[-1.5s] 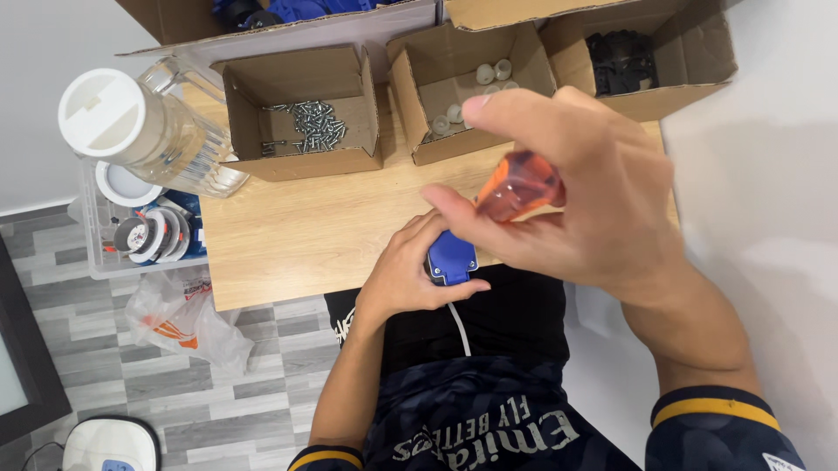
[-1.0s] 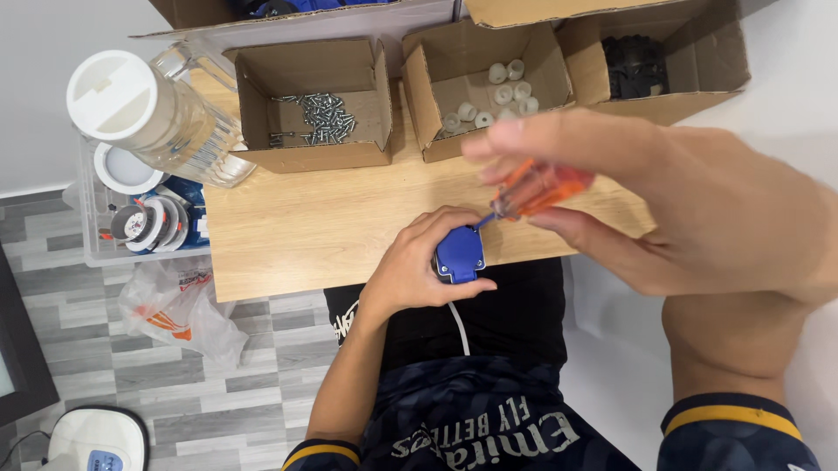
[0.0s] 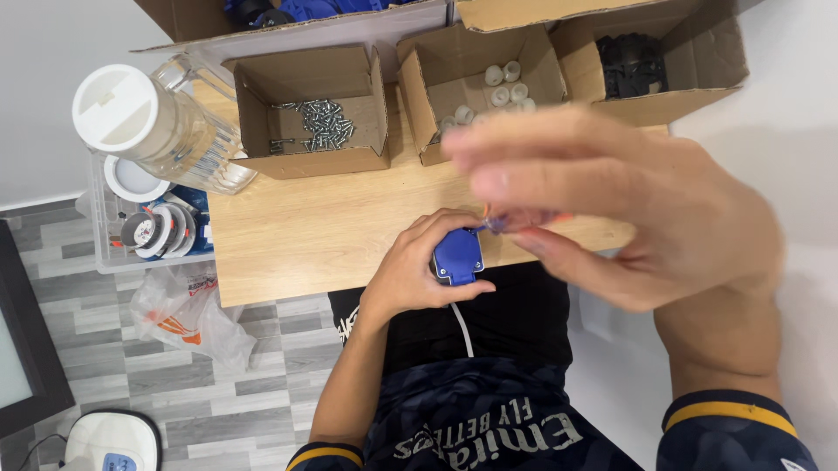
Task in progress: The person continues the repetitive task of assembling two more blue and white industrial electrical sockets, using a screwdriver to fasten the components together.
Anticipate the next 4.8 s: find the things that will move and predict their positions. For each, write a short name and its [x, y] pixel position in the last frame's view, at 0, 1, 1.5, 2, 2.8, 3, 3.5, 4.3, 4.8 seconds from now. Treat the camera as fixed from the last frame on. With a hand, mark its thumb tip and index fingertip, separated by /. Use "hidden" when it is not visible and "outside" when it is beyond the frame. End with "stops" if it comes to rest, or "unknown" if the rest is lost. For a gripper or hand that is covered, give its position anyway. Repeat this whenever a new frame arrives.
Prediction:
orange-handled screwdriver: [517, 217] [523, 230] [524, 202] [497, 210] [509, 208] [529, 221] [517, 200] [473, 227] [447, 238]
left hand: [493, 291]/[479, 225] [494, 292]/[482, 226] [493, 291]/[477, 227] [492, 290]/[479, 224] [493, 293]/[478, 225] [494, 291]/[480, 226] [498, 282]/[473, 221] [489, 279]/[454, 225] [484, 269]/[442, 223]
right hand: [527, 220]/[485, 190] [535, 237]/[486, 199] [462, 209]/[474, 142] [482, 218]/[465, 162] [468, 254]/[449, 163] [572, 209]/[492, 189] [495, 242]/[486, 147] [433, 249]/[473, 173] [417, 251]/[442, 191]

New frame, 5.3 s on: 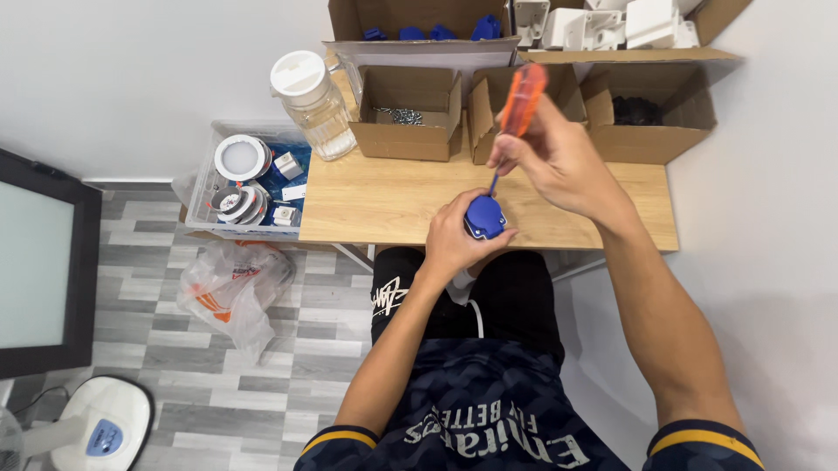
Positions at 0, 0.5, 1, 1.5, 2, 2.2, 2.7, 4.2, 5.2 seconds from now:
orange-handled screwdriver: [515, 120] [565, 172] [541, 185] [540, 185] [538, 186] [539, 186] [538, 187] stops
assembled blue and white socket: [484, 217] [480, 214] [465, 194] [453, 180] [465, 178] [466, 182] [441, 176] [288, 203] hidden
left hand: [511, 237]/[489, 194] [510, 237]/[485, 186] [460, 218]/[435, 178] [474, 203]/[439, 163] [454, 194]/[434, 161] [485, 204]/[460, 163] [454, 200]/[422, 154] [248, 190]/[284, 175] [246, 195]/[262, 197]
right hand: [501, 135]/[500, 117] [541, 183]/[551, 155] [525, 194]/[529, 176] [522, 195]/[529, 177] [520, 196]/[527, 178] [521, 196]/[527, 177] [519, 197]/[525, 177] [521, 204]/[526, 188] [518, 203]/[524, 185]

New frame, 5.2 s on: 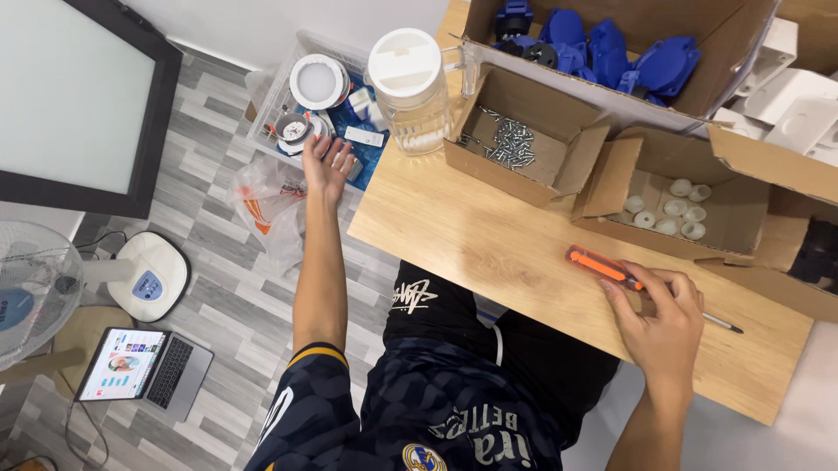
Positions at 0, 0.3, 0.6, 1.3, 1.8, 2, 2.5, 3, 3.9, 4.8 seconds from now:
orange-handled screwdriver: [635, 281] [637, 284] [636, 286] [640, 283] [651, 277] [651, 278] [651, 273] stops
blue socket cover with black insert: [668, 65] [668, 65] [668, 65] [685, 60] [709, 35] [721, 52] [545, 283] [558, 278] [562, 273] [556, 271]
left hand: [313, 135]/[329, 138] [276, 98]/[287, 91] [442, 71]/[451, 50] [675, 104]/[696, 39] [662, 59]/outside [726, 104]/[752, 21] [574, 287]/[570, 270] [576, 293]/[561, 252] [580, 296]/[562, 248] [538, 302]/[552, 251]
right hand: [607, 280]/[624, 265] [607, 282]/[626, 267] [608, 287]/[624, 269] [615, 285]/[635, 267] [638, 281]/[648, 264] [638, 284]/[648, 265] [632, 278]/[651, 264] [831, 249]/outside outside [626, 328]/[641, 307]

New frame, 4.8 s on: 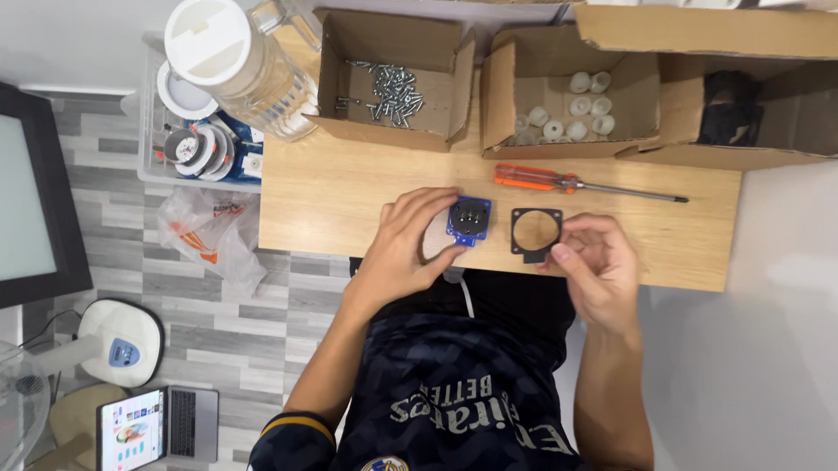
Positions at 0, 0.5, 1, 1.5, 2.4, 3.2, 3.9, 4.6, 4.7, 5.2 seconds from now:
blue socket cover with black insert: [469, 218] [474, 210] [474, 210] [473, 211] [473, 212] [469, 223] [475, 218] [478, 225] stops
black square gasket: [536, 233] [490, 245] [484, 217] [473, 210] [473, 211] [469, 225] [475, 220] [479, 229] stops
left hand: [464, 255]/[460, 199] [475, 263]/[481, 261] [470, 229]/[476, 235] [464, 219]/[468, 222] [465, 220]/[467, 216] [458, 234]/[457, 237] [473, 240]/[465, 227] [474, 240]/[474, 200] [476, 239]/[477, 200] [464, 225]/[477, 206]
right hand: [561, 249]/[569, 223] [516, 258]/[517, 245] [501, 232]/[500, 223] [490, 224]/[486, 217] [485, 225]/[484, 221] [490, 232]/[479, 238] [497, 215]/[489, 198] [497, 209]/[493, 208] [500, 208]/[497, 207] [504, 209]/[501, 207]

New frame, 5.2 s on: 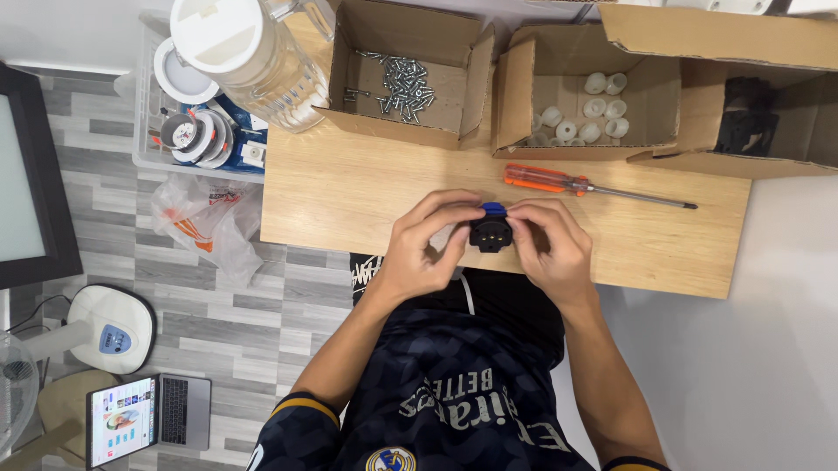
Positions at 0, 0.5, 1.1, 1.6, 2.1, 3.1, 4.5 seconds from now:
left hand: [471, 227]/[485, 209] [476, 206]/[483, 198] [494, 260]/[484, 190] [482, 250]/[487, 189] [486, 249]/[477, 221] [489, 245]/[478, 208] [484, 254]/[469, 199]
right hand: [511, 212]/[509, 210] [507, 207]/[507, 203] [487, 252]/[489, 242] [486, 243]/[486, 242] [486, 248]/[486, 245] [492, 250]/[505, 229] outside

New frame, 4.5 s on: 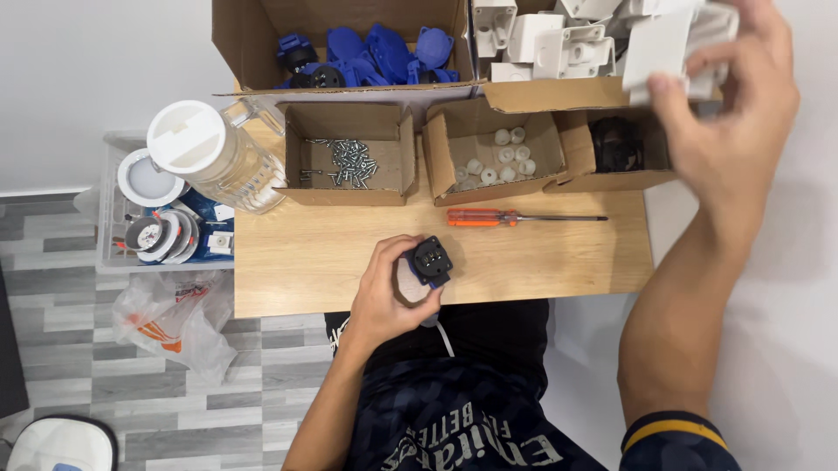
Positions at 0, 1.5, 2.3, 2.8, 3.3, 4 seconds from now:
blue socket cover with black insert: [429, 262] [472, 265] [471, 262] [469, 258] [465, 263] [465, 268]
white socket housing: [674, 52] [471, 274] [469, 273] [467, 261] [461, 270] [461, 274]
left hand: [439, 287]/[416, 241] [475, 289]/[479, 245] [481, 292]/[481, 241] [484, 275]/[481, 241] [477, 280]/[476, 246] [464, 296]/[474, 242]
right hand: [662, 79]/[684, 77] [450, 286]/[493, 256] [452, 289]/[488, 246] [453, 275]/[481, 241] [490, 233]/[499, 203] [480, 164]/[469, 159]

